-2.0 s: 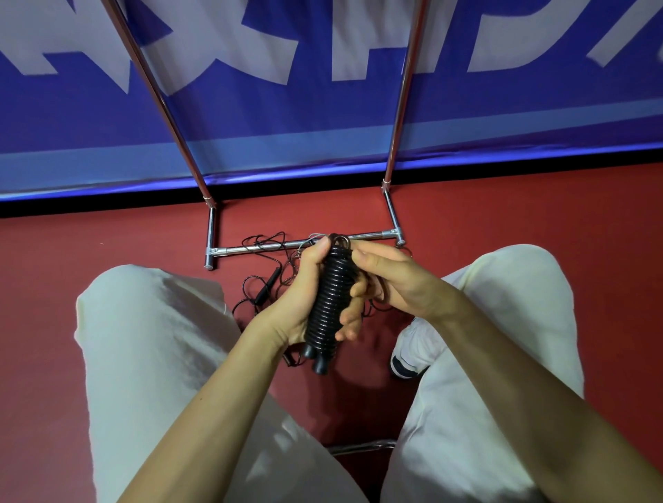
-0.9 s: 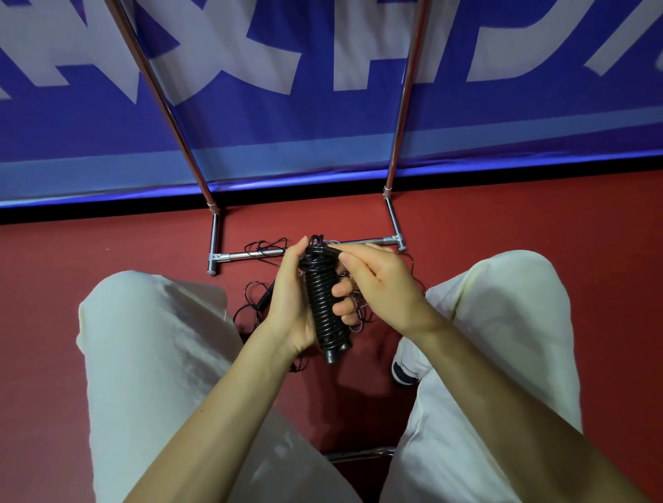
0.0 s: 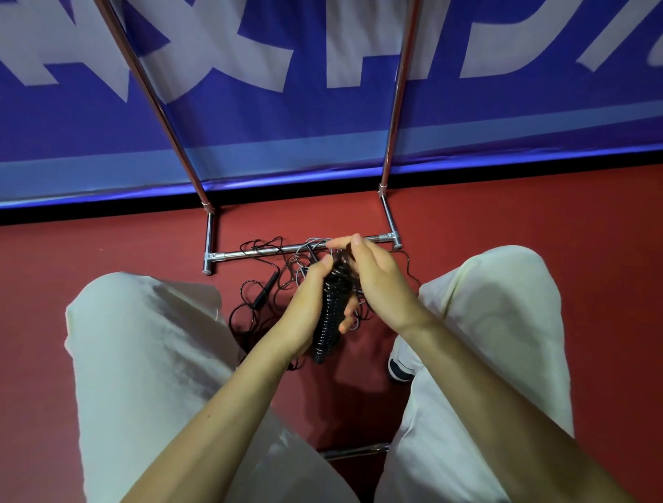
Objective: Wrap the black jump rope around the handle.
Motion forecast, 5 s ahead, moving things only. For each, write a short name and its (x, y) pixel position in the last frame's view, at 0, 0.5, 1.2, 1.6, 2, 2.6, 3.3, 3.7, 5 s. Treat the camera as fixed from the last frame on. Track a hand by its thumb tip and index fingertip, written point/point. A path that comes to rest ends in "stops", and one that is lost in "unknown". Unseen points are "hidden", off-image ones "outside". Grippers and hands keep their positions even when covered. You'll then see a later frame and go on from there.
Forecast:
black jump rope: (333, 305) (324, 294) (321, 294) (323, 295) (325, 300) (322, 299) (320, 303) (323, 304) (322, 310)
left hand: (334, 253)/(359, 288) (315, 244)/(346, 276) (314, 241)/(350, 279) (325, 249)/(351, 285) (330, 254)/(352, 289) (321, 253)/(344, 286) (324, 241)/(351, 295) (333, 252)/(341, 304) (334, 278)/(324, 318)
right hand: (355, 238)/(330, 248) (354, 244)/(337, 234) (354, 252)/(337, 254) (355, 248)/(340, 247) (345, 253)/(340, 253) (342, 267)/(333, 247) (340, 271)/(343, 265) (349, 272)/(341, 256) (345, 296)/(344, 282)

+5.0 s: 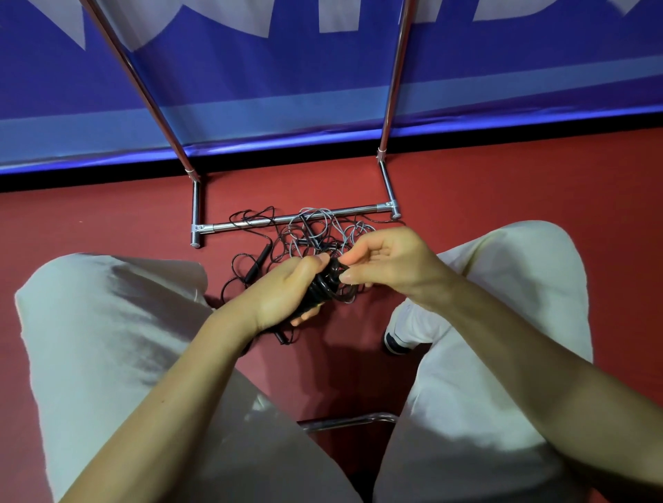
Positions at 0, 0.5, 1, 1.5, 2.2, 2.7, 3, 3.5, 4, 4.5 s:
black jump rope: (315, 294) (308, 284) (323, 278) (313, 292) (303, 280) (310, 287) (306, 283) (311, 289) (296, 288) (275, 231)
left hand: (328, 259)/(317, 300) (312, 236)/(330, 275) (325, 235)/(348, 277) (328, 244)/(341, 286) (307, 238)/(322, 277) (315, 236)/(326, 286) (307, 231)/(326, 277) (307, 229)/(331, 285) (301, 219)/(320, 283) (281, 149)/(310, 213)
right hand: (341, 278)/(340, 263) (331, 249)/(321, 229) (350, 243)/(340, 220) (341, 267)/(344, 260) (328, 251)/(325, 249) (334, 252)/(336, 251) (325, 241)/(318, 231) (325, 237)/(328, 244) (318, 239)/(306, 231) (282, 106)/(282, 114)

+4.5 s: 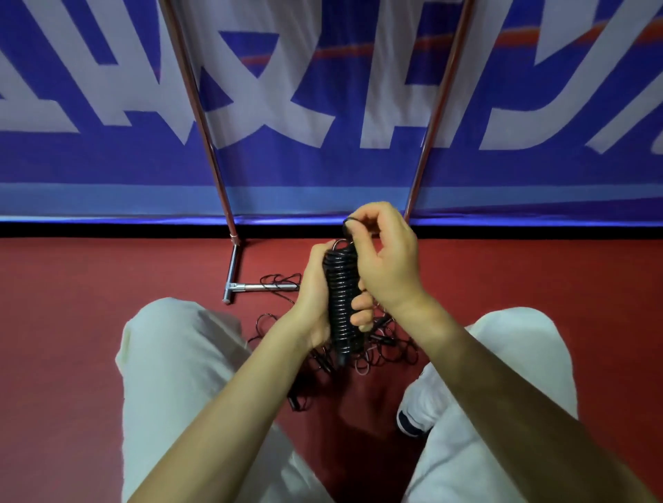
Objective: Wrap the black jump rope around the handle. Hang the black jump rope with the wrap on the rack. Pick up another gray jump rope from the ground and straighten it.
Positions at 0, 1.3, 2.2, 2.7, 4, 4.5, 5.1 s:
black jump rope: (343, 301) outside outside outside stops
gray jump rope with black handles: (368, 353) (368, 353) (368, 353) (368, 353) (339, 294) (351, 259) (349, 259)
left hand: (344, 243)/(361, 289) outside outside outside (304, 304)/(308, 301) (332, 220)/(330, 239) (252, 162)/(251, 179)
right hand: (353, 219)/(351, 223) outside outside outside (318, 318)/(320, 327) (348, 220)/(343, 225) (386, 293)/(404, 310)

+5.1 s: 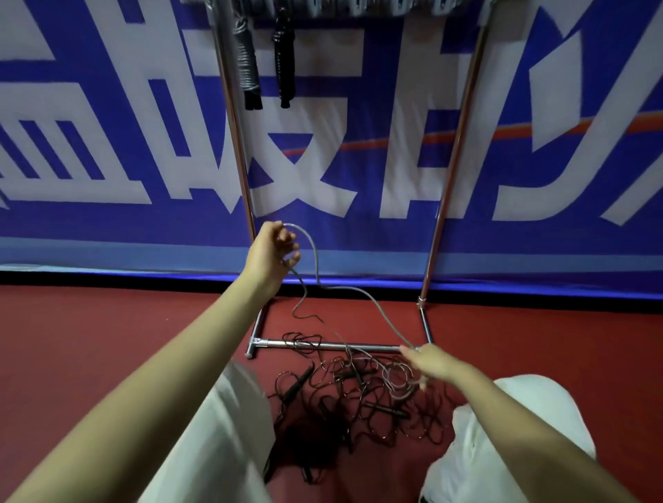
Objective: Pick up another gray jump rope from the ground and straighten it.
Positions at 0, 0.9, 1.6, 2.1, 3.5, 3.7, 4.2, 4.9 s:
gray jump rope with black handles: (357, 311) (360, 355) (357, 350) (353, 359) (338, 346) (341, 362) (350, 377) (341, 344)
left hand: (281, 228)/(279, 241) (340, 313)/(331, 327) (312, 325)/(316, 325) (338, 335)/(347, 331) (282, 301)/(281, 309) (252, 305)/(252, 318) (348, 341)/(363, 349) (246, 298)/(244, 310)
right hand: (399, 351)/(417, 370) (363, 332)/(380, 346) (383, 334)/(379, 346) (360, 340)/(356, 358) (371, 368)/(392, 378) (427, 410)/(449, 430) (373, 336)/(365, 351) (415, 368)/(424, 391)

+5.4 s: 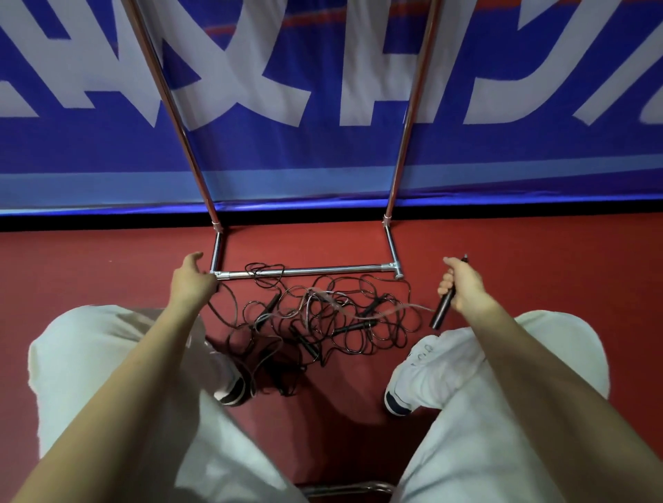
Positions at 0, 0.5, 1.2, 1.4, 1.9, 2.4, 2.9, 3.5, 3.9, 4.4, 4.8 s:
gray jump rope with black handles: (347, 309) (330, 282) (314, 294) (326, 274) (364, 254) (353, 273) (347, 295) (363, 292) (350, 296) (364, 302) (359, 307)
left hand: (206, 279)/(197, 255) (219, 281)/(213, 269) (272, 273)/(260, 285) (233, 274)/(222, 293) (216, 195)/(227, 210) (221, 207)/(231, 229) (340, 253)/(317, 269) (266, 225)/(268, 240) (320, 233)/(327, 250) (289, 288)/(274, 305) (243, 255)/(242, 274)
right hand: (442, 263)/(451, 270) (396, 234)/(383, 242) (316, 248)/(327, 271) (389, 207)/(385, 229) (461, 225)/(449, 240) (438, 240)/(426, 240) (369, 237)/(374, 258) (431, 251)/(417, 258) (357, 261)/(343, 270) (456, 225)/(458, 237) (450, 248)/(440, 245)

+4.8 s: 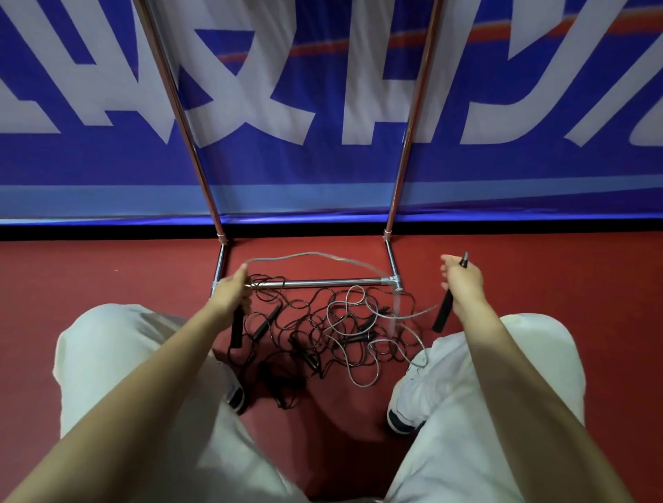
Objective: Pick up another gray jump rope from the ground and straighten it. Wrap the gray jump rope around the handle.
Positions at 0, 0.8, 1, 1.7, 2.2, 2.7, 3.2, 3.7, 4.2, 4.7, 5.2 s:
gray jump rope with black handles: (357, 316) (344, 323) (344, 320) (341, 324) (333, 341) (315, 308) (300, 292) (322, 289) (317, 301) (322, 314) (330, 331)
left hand: (247, 265)/(245, 283) (260, 250)/(263, 268) (289, 259)/(291, 282) (348, 294)/(370, 319) (353, 309)/(366, 319) (314, 273)/(318, 280) (286, 247)/(289, 261) (311, 244)/(320, 257) (317, 256)/(325, 272) (332, 296)/(339, 292) (346, 300)/(353, 306)
right hand: (445, 260)/(436, 258) (430, 257)/(421, 274) (395, 260)/(386, 271) (369, 271)/(363, 297) (356, 281)/(337, 299) (333, 295)/(337, 313) (319, 305)/(308, 317) (365, 265)/(341, 282) (335, 293)/(340, 310) (364, 274)/(349, 288) (353, 306)/(344, 317)

